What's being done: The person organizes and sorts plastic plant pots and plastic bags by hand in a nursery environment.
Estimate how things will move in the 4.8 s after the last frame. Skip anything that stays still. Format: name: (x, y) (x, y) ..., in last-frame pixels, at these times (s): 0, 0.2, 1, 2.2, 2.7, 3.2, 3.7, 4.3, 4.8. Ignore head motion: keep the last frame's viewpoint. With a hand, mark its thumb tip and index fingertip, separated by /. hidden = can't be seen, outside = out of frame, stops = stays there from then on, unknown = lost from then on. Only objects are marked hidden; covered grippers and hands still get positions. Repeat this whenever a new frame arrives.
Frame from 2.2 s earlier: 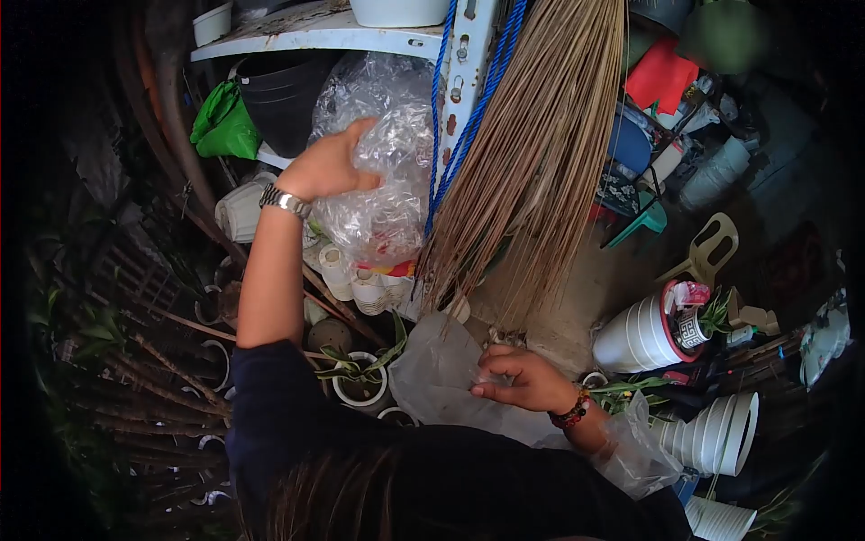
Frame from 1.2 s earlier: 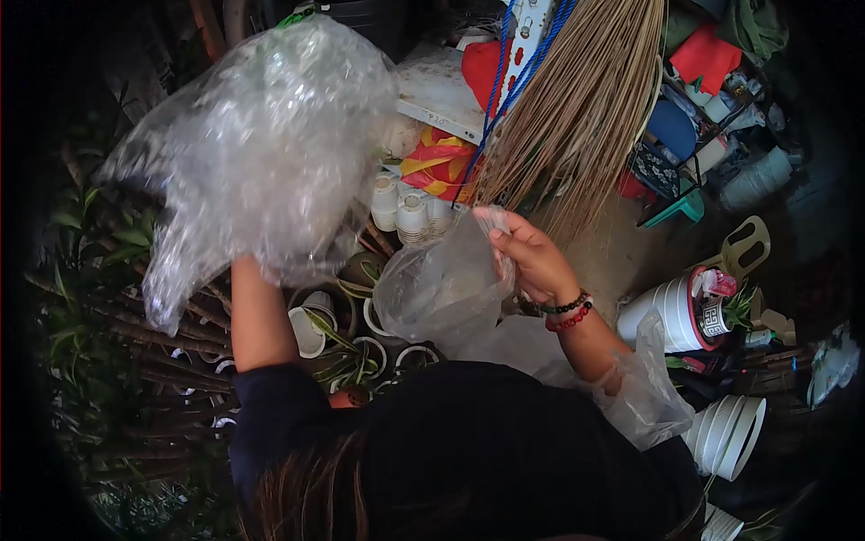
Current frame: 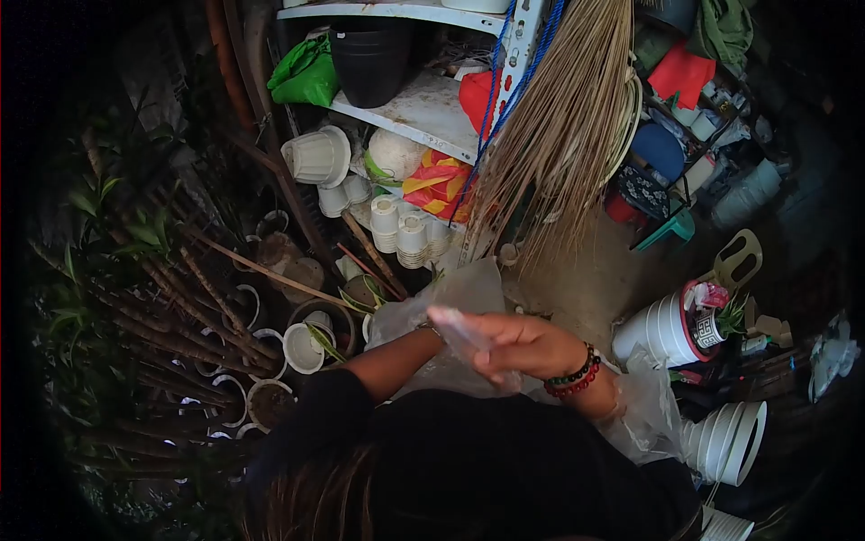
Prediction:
crumpled clear plastic wrap: hidden hidden (435, 296) hidden (408, 282) (427, 279) (444, 277) hidden hidden
large translucent plastic bag: (439, 318) (448, 334) (443, 281) (435, 243) (442, 277) (493, 257) (469, 269) (449, 255) (518, 293)
red fabric bag: (478, 100) (478, 100) (478, 100) (463, 280) (455, 279) (487, 271) (487, 280) hidden hidden
small cloudy plastic bag: hidden hidden hidden (478, 53) (478, 53) (494, 63) (471, 78) (450, 299) (499, 328)
left hand: (481, 321)/(479, 301) (472, 322)/(471, 309) (419, 140)/(426, 132) (457, 271)/(455, 267) (434, 213)/(452, 222) (513, 77)/(517, 80) (454, 115)/(439, 104) (455, 283)/(480, 249) (497, 321)/(499, 306)
right hand: (482, 353)/(443, 299) (494, 347)/(454, 304) (531, 282)/(501, 259) (495, 241)/(481, 213) (522, 260)/(506, 236) (545, 289)/(525, 262) (537, 278)/(516, 256) (497, 237)/(488, 210) (577, 272)/(559, 243)

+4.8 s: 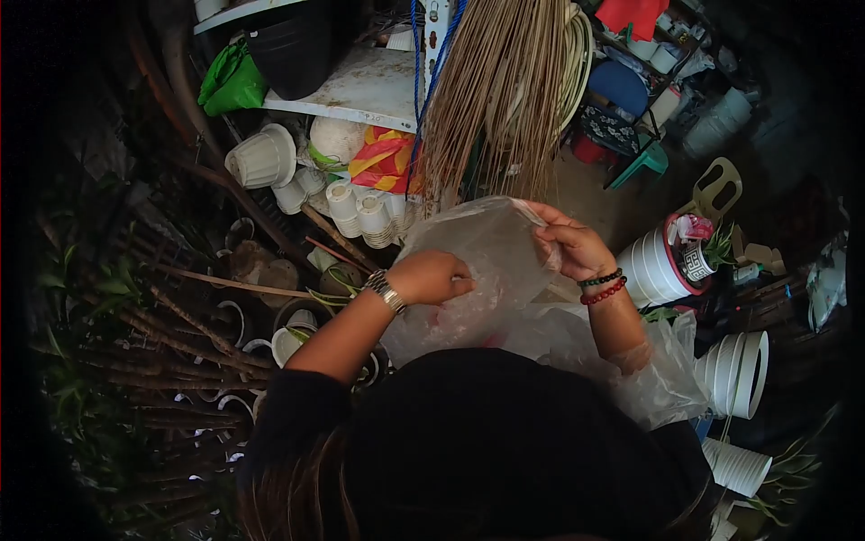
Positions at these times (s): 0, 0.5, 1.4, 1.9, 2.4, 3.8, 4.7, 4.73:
large translucent plastic bag: (480, 264) (441, 279) (454, 333) (494, 296) (663, 407) hidden hidden hidden
red fabric bag: hidden hidden hidden (525, 252) (671, 406) hidden hidden hidden
long translucent plastic bag: (649, 379) (564, 284) (566, 344) (611, 307) hidden hidden hidden hidden
black plastic pot: (293, 51) (293, 51) (293, 51) (293, 51) (293, 51) (283, 55) (242, 192) (243, 203)
left hand: (465, 295)/(466, 277) (496, 225)/(517, 220) (507, 306)/(500, 232) (601, 329)/(610, 299) (387, 196)/(403, 199) (243, 79)/(238, 75) (179, 241)/(159, 214) (183, 256)/(162, 228)
right hand: (542, 231)/(517, 202) (540, 205)/(518, 186) (525, 231)/(500, 217) (561, 341)/(594, 271) (690, 437)/(708, 424) (654, 393)/(653, 401) (406, 274)/(390, 214) (375, 270)/(362, 221)

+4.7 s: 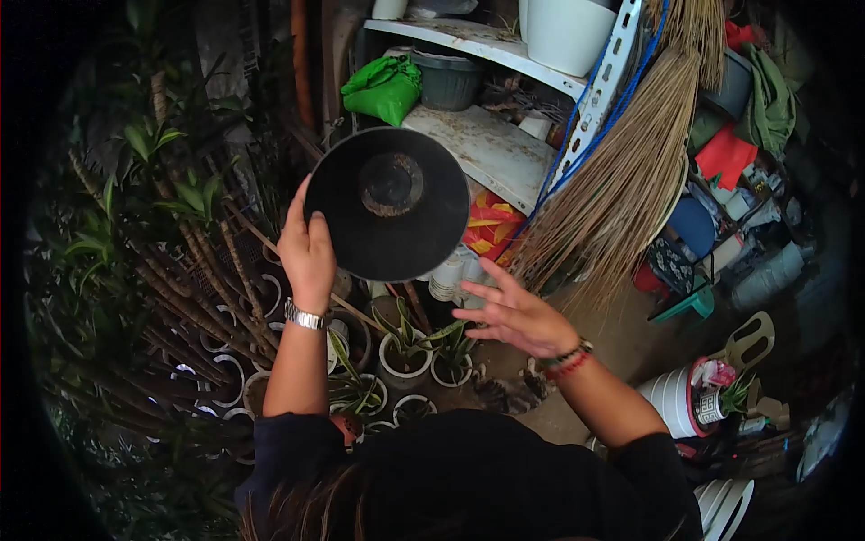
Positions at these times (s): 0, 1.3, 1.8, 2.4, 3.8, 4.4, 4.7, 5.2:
black plastic pot: (387, 203) (156, 300) (222, 310) (328, 344) (253, 425) (272, 387) stops
white plastic pot: (319, 349) (319, 349) (319, 349) (319, 349) (319, 349) (319, 349) (317, 347) (288, 345)
left hand: (316, 214)/(310, 179) (173, 351)/(138, 355) (235, 353)/(227, 346) (322, 392)/(330, 395) (265, 455)/(273, 452) (287, 385)/(292, 390) (320, 362)/(318, 366) (289, 370)/(291, 369)
right hand: (492, 310)/(484, 269) (448, 348)/(434, 334) (382, 245)/(376, 256) (370, 310)/(369, 296) (528, 426)/(520, 419) (502, 426)/(498, 422) (501, 440)/(500, 439) (510, 443)/(509, 444)

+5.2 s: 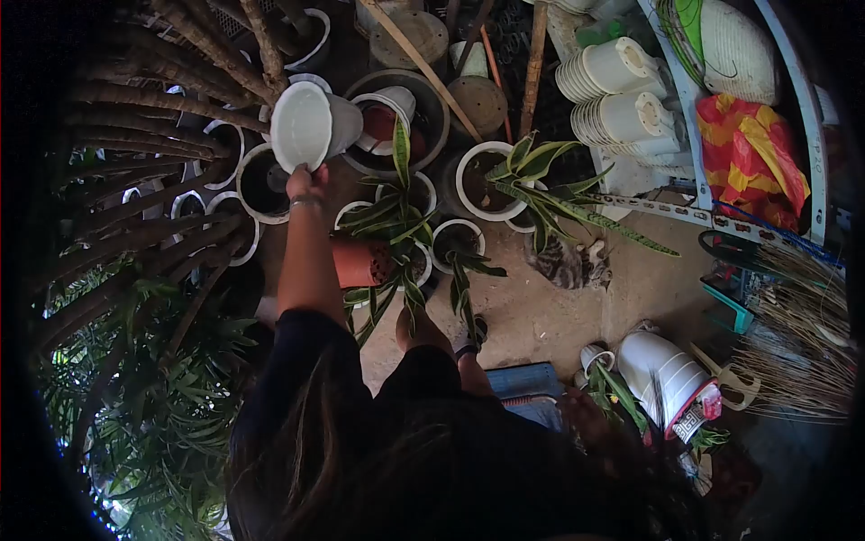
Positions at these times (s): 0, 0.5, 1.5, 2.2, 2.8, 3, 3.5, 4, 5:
white plastic pot: (311, 126) (446, 257) (470, 261) (435, 249) (245, 190) (224, 193) (270, 187) (263, 185) (263, 185)
white plastic pot: (384, 119) (384, 119) (339, 116) (430, 243) (237, 193) (215, 195) (270, 188) (263, 186) (263, 186)
small nested terracotta and black pots: (380, 123) (380, 123) (342, 112) (430, 241) (238, 195) (215, 194) (272, 187) (264, 190) (264, 190)
terracotta pot with dark interior: (359, 262) (359, 262) (359, 262) (359, 262) (359, 262) (359, 262) (359, 262) (350, 261) (426, 312)
left hand: (305, 163)/(308, 160) (397, 231)/(396, 222) (301, 122)/(292, 120) (378, 247)/(376, 230) (234, 229)/(235, 231) (219, 228)/(220, 226) (268, 230)/(270, 237) (324, 262)/(323, 271) (400, 372)/(399, 359)
right hand: (571, 401)/(565, 391) (493, 273)/(499, 248) (518, 273)/(516, 264) (486, 272)/(476, 249) (535, 311)/(523, 290) (556, 323)/(544, 304) (567, 338)/(557, 322) (556, 350)/(549, 333) (462, 344)/(475, 295)

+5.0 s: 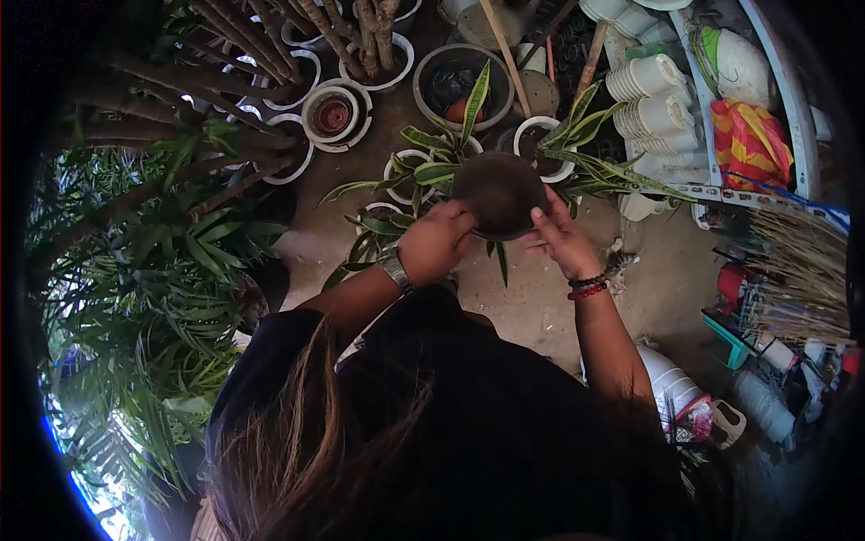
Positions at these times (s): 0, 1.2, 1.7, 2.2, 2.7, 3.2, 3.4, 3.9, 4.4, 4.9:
small nested terracotta and black pots: (333, 115) (333, 115) (335, 114) (320, 90) (421, 68) (479, 97) (474, 102) (452, 88) (374, 64) (333, 58)
terracotta pot with dark interior: (497, 196) (414, 222) (374, 185) (379, 144) (419, 201) (441, 230) (442, 228) (441, 211) (421, 151) (401, 146)
small terracotta plastic pot: (464, 111) (464, 111) (464, 111) (464, 111) (464, 111) hidden hidden hidden (410, 78) (389, 72)
left hand: (468, 237)/(471, 222) (313, 117)/(315, 118) (331, 120)/(323, 115) (308, 100)/(302, 102) (410, 73)/(408, 75) (461, 97)/(462, 96) (451, 104)/(456, 99) (443, 86)/(443, 81) (368, 70)/(376, 59) (333, 62)/(346, 47)
right hand: (532, 213)/(542, 189) (426, 237)/(439, 216) (386, 182)/(402, 168) (391, 147)/(407, 133) (438, 209)/(452, 194) (465, 242)/(475, 234) (466, 238)/(475, 231) (467, 223)/(474, 218) (447, 104)/(446, 110) (389, 74)/(399, 89)

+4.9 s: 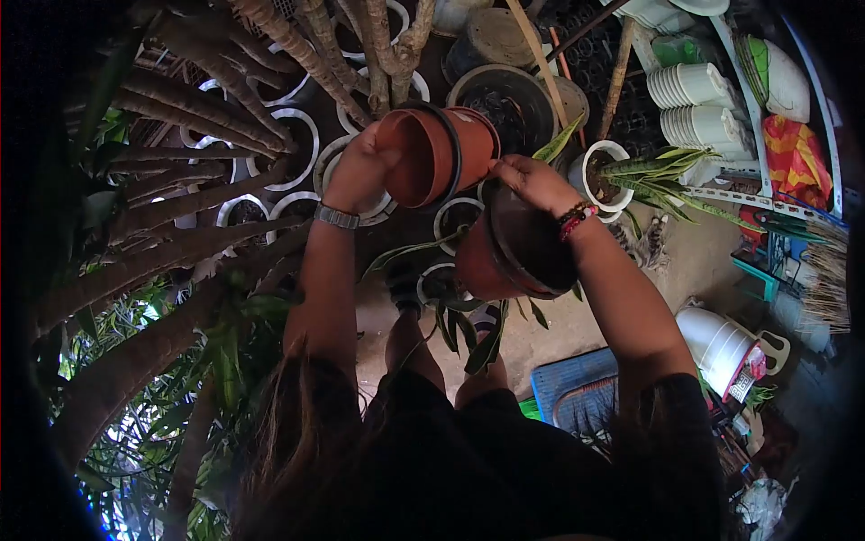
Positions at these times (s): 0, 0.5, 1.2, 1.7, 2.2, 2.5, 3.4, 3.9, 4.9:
small nested terracotta and black pots: (416, 156) (413, 134) (410, 146) (498, 208) (313, 169) (357, 190) (350, 187) stops
terracotta pot with dark interior: (516, 246) (525, 264) (516, 230) (492, 227) (347, 155) (370, 196) hidden hidden hidden
small terracotta plastic pot: (468, 145) (493, 154) (414, 153) (499, 216) (331, 165) hidden hidden hidden hidden
large gray pot with black plastic inside: (504, 115) (504, 115) (504, 115) (504, 115) (504, 115) (504, 115) (498, 113) (539, 131) (453, 458)
left hand: (397, 150)/(403, 119) (393, 145)/(386, 131) (379, 166)/(375, 143) (456, 195)/(450, 178) (309, 192)/(295, 176) (344, 214)/(339, 211) (473, 135)/(471, 142) (464, 256)/(455, 246) (438, 512)/(435, 508)
right hand: (491, 161)/(493, 170) (531, 175)/(523, 177) (546, 161)/(542, 183) (542, 169)/(524, 193) (559, 212)/(536, 214) (569, 303)/(556, 304) (546, 393)/(539, 393) (590, 398)/(580, 393) (592, 402)/(587, 403)

